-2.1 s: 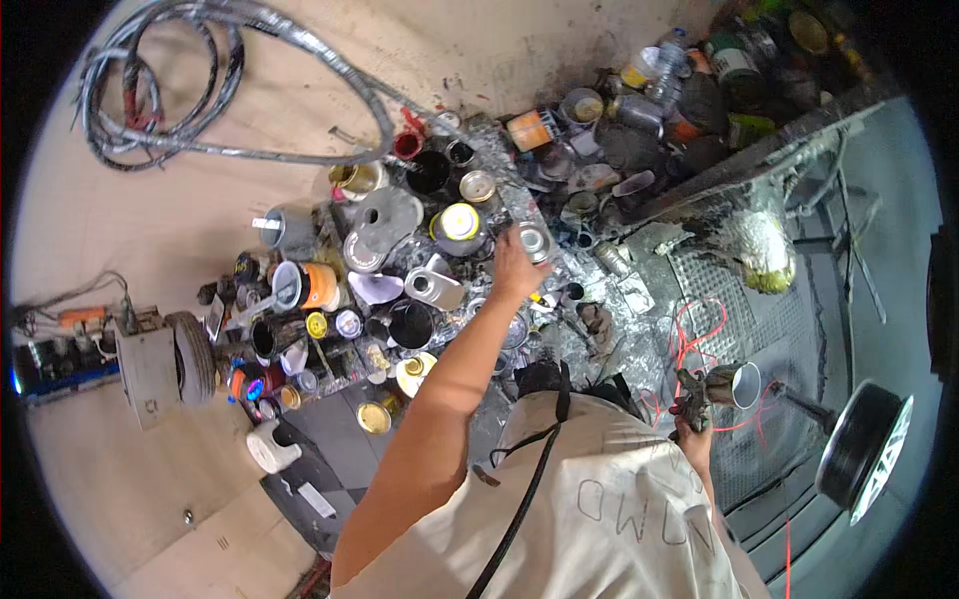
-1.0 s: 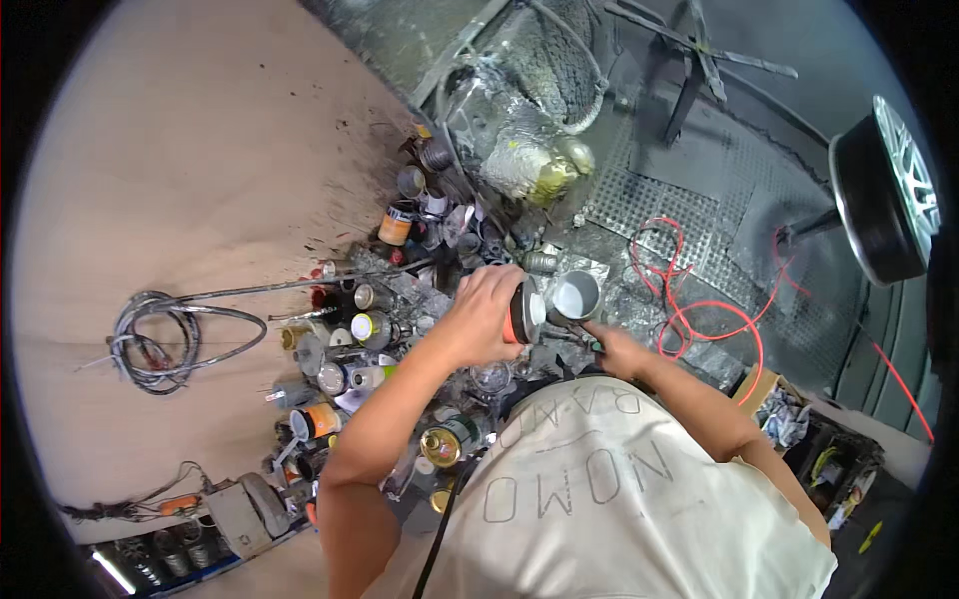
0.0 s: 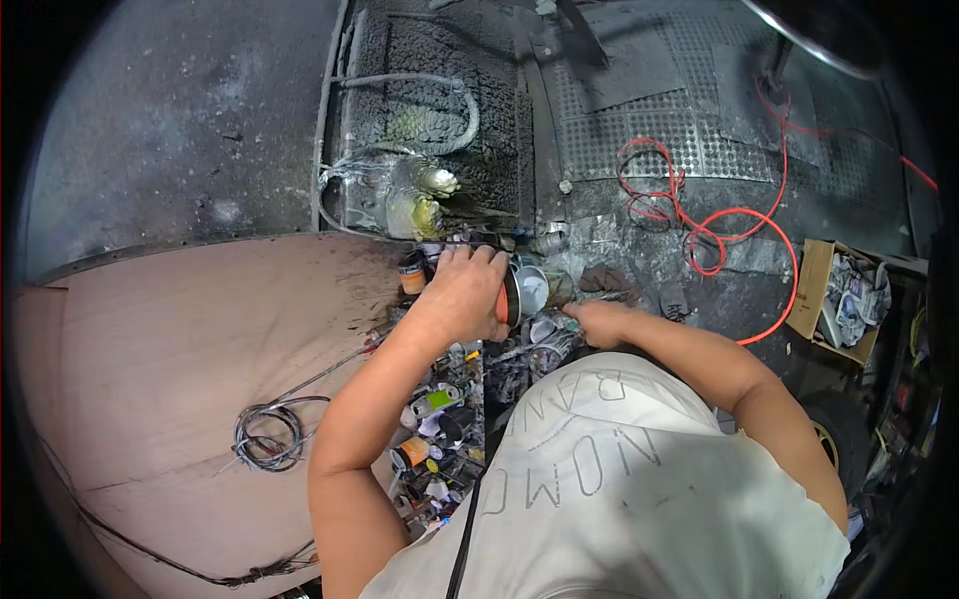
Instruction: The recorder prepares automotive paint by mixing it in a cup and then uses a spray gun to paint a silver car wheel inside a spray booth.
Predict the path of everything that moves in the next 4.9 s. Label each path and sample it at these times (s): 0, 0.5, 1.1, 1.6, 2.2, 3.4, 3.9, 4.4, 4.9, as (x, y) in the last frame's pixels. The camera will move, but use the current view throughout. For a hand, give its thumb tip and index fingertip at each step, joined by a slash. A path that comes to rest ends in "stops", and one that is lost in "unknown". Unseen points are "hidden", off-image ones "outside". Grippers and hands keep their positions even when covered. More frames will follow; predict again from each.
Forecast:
spray gun with metal cup: (548, 299) (547, 300) (540, 301) (513, 338) (515, 334) (631, 236) (751, 190) (835, 207) (839, 175)
orange-labelled paint can: (506, 299) (509, 298) (487, 302) (418, 349) (441, 375) (421, 348) hidden hidden hidden
left hand: (496, 329)/(499, 258) (495, 327)/(499, 257) (481, 331)/(483, 265) (440, 368)/(433, 311) (483, 369)/(462, 357) (594, 251)/(603, 251) (715, 178)/(719, 196) (816, 176)/(811, 196) (829, 144)/(821, 165)
right hand: (593, 333)/(570, 311) (593, 335)/(569, 315) (589, 331)/(566, 311) (555, 356)/(532, 337) (537, 361)/(520, 338) (644, 289)/(634, 260) (732, 232)/(737, 206) (812, 223)/(827, 205) (818, 178)/(831, 170)

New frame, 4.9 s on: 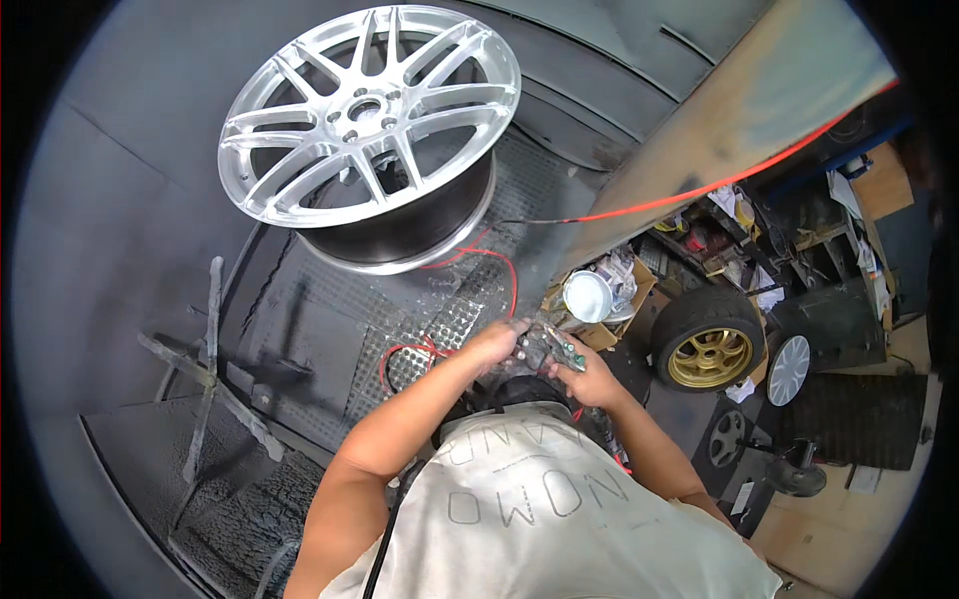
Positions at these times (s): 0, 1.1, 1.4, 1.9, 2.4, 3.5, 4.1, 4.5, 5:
spray gun with metal cup: (557, 332) (559, 244) (555, 50) (496, 164) outside (581, 64) (472, 133) (443, 125) (444, 83)
silver car wheel: (372, 127) (372, 127) (372, 127) (372, 127) (372, 127) (376, 116) (380, 105) (385, 97) (393, 91)
left hand: (531, 321)/(536, 333) (411, 268)/(407, 265) (421, 313)/(421, 283) (341, 245)/(350, 205) (476, 345)/(505, 332) (335, 193)/(294, 174) (451, 254)/(423, 194) (394, 226)/(361, 168) (369, 181)/(333, 133)
right hand: (556, 370)/(551, 340) (586, 312)/(534, 260) (563, 125)/(536, 86) (531, 256)/(470, 182) (541, 9)/outside (578, 116)/(559, 79) (495, 197)/(458, 162) (465, 188)/(431, 163) (449, 134)/(430, 123)

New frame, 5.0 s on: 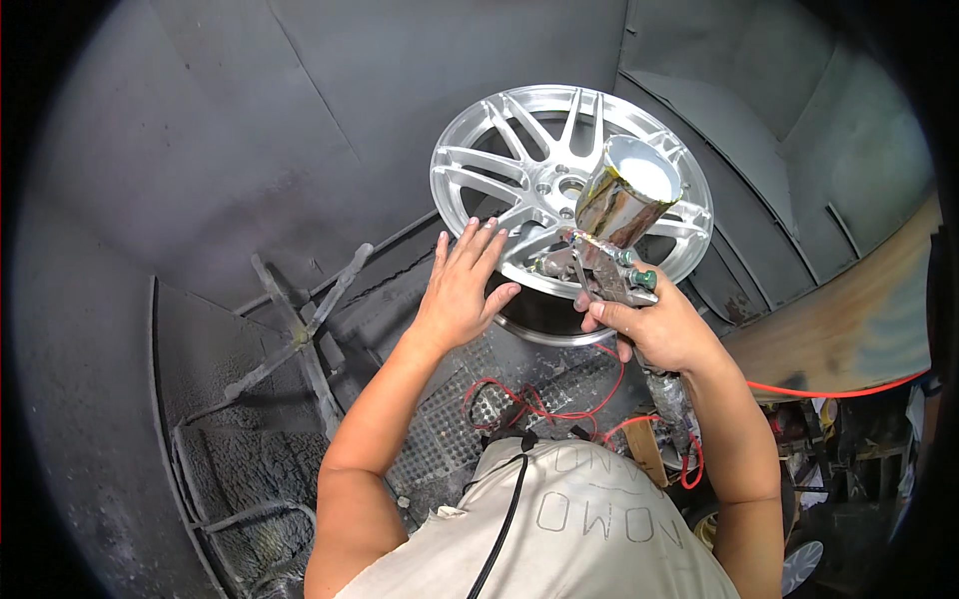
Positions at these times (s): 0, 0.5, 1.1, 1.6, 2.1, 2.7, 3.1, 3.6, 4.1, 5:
spray gun with metal cup: (607, 252) (685, 188) (681, 304) (695, 329) (785, 342) (809, 355) (818, 341) (830, 293) (827, 202) (792, 201)
left hand: (516, 288)/(503, 232) (496, 229)/(474, 188) (606, 356)/(607, 291) (555, 326)/(574, 299) (629, 351)/(640, 312) (634, 502)/(643, 495) (578, 457)/(580, 457) (508, 351)/(524, 365) (515, 342)/(527, 354) (480, 334)/(490, 340)
right hand: (592, 304)/(583, 279) (662, 231)/(660, 199) (666, 356)/(655, 308) (675, 388)/(666, 331) (758, 388)/(766, 336) (787, 380)/(797, 354) (796, 365)/(805, 336) (808, 349)/(805, 329) (809, 240)/(810, 239) (774, 253)/(775, 243)

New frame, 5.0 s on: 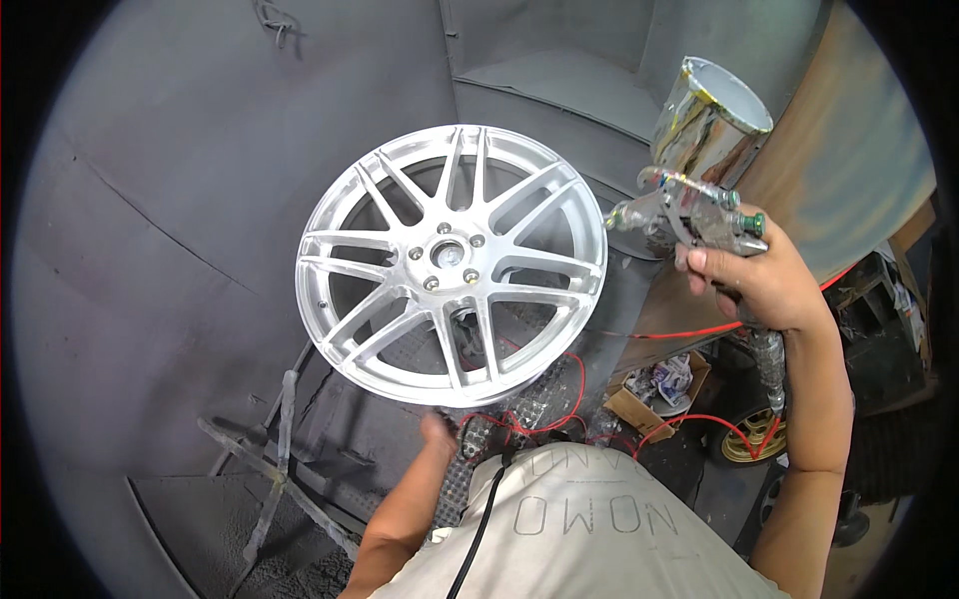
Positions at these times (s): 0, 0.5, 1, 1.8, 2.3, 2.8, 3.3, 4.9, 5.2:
spray gun with metal cup: (692, 195) (683, 189) (530, 267) (416, 320) (391, 323) (342, 350) (323, 355) (269, 397) (259, 416)
silver car wheel: (450, 264) (437, 269) (407, 283) (380, 293) (374, 296) (357, 304) (352, 306) (319, 329) (317, 329)
left hand: (431, 403)/(443, 404) (428, 395)/(443, 401) (405, 396)/(421, 402) (379, 391)/(391, 400) (397, 398)/(410, 406) (371, 396)/(384, 406) (374, 399)/(385, 410) (334, 406)/(339, 403) (342, 412)/(347, 407)
right hand: (690, 256)/(685, 240) (662, 244)/(656, 209) (521, 330)/(532, 292) (416, 374)/(427, 335) (394, 373)/(396, 322) (348, 395)/(359, 368) (327, 398)/(335, 367) (276, 428)/(282, 404) (269, 449)/(271, 433)

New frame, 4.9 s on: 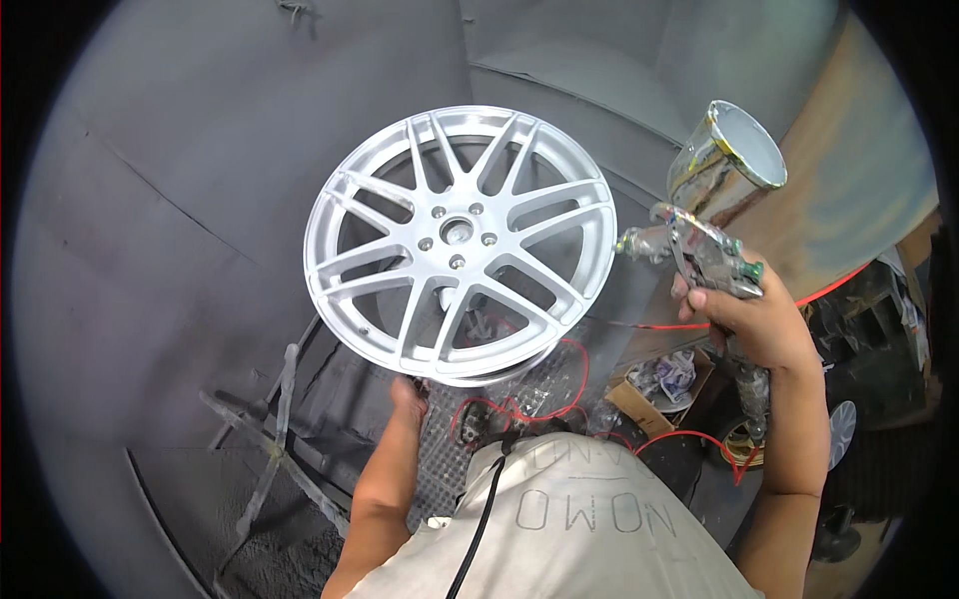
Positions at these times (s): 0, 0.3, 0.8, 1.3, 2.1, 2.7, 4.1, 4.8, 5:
spray gun with metal cup: (704, 237) (682, 266) (619, 291) (639, 335) (724, 323) (697, 251) (629, 170) (603, 146) (599, 132)
silver car wheel: (458, 241) (458, 238) (454, 239) (462, 236) (482, 224) (474, 236) (450, 209) (440, 201) (441, 195)
left hand: (405, 364)/(413, 361) (420, 373)/(424, 367) (413, 370)/(419, 365) (444, 377)/(447, 372) (444, 365)/(453, 363) (467, 381)/(471, 379) (451, 342)/(459, 342) (426, 325)/(432, 325) (455, 321)/(462, 320)
right hand: (700, 289)/(691, 258) (677, 331)/(666, 306) (627, 357)/(611, 318) (643, 419)/(619, 356) (744, 388)/(709, 343) (706, 304)/(680, 257) (647, 207)/(619, 187) (619, 171)/(594, 165) (615, 160)/(591, 150)

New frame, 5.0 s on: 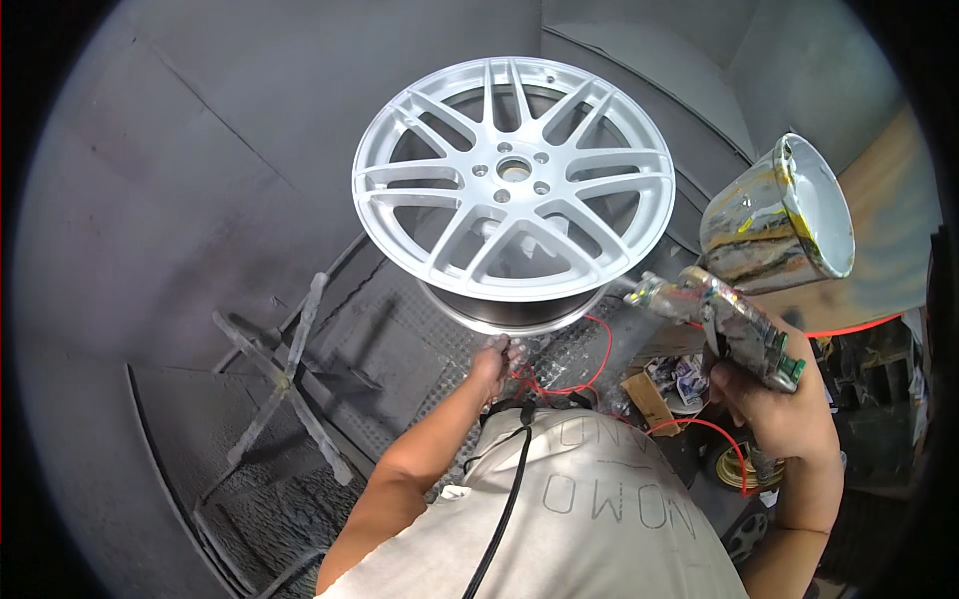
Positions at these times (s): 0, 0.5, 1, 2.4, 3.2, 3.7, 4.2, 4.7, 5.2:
spray gun with metal cup: (731, 302) (736, 261) (744, 198) (697, 343) (702, 378) (781, 291) (678, 27) (739, 47) (721, 25)
silver car wheel: (512, 181) (513, 168) (521, 155) (546, 149) (546, 149) (546, 149) (546, 149) (552, 154) (565, 143)
left hand: (500, 335)/(508, 334) (458, 299)/(465, 299) (500, 303)/(506, 304) (673, 334)/(668, 349) (678, 373)/(672, 376) (583, 414)/(585, 408) (469, 331)/(475, 336) (426, 243)/(437, 242) (465, 284)/(475, 281)
right hand: (718, 389)/(705, 322) (742, 335)/(719, 286) (744, 262)/(723, 208) (693, 373)/(689, 354) (707, 408)/(702, 381) (785, 339)/(761, 296) (686, 72)/(672, 65) (725, 76)/(726, 72) (725, 61)/(719, 65)

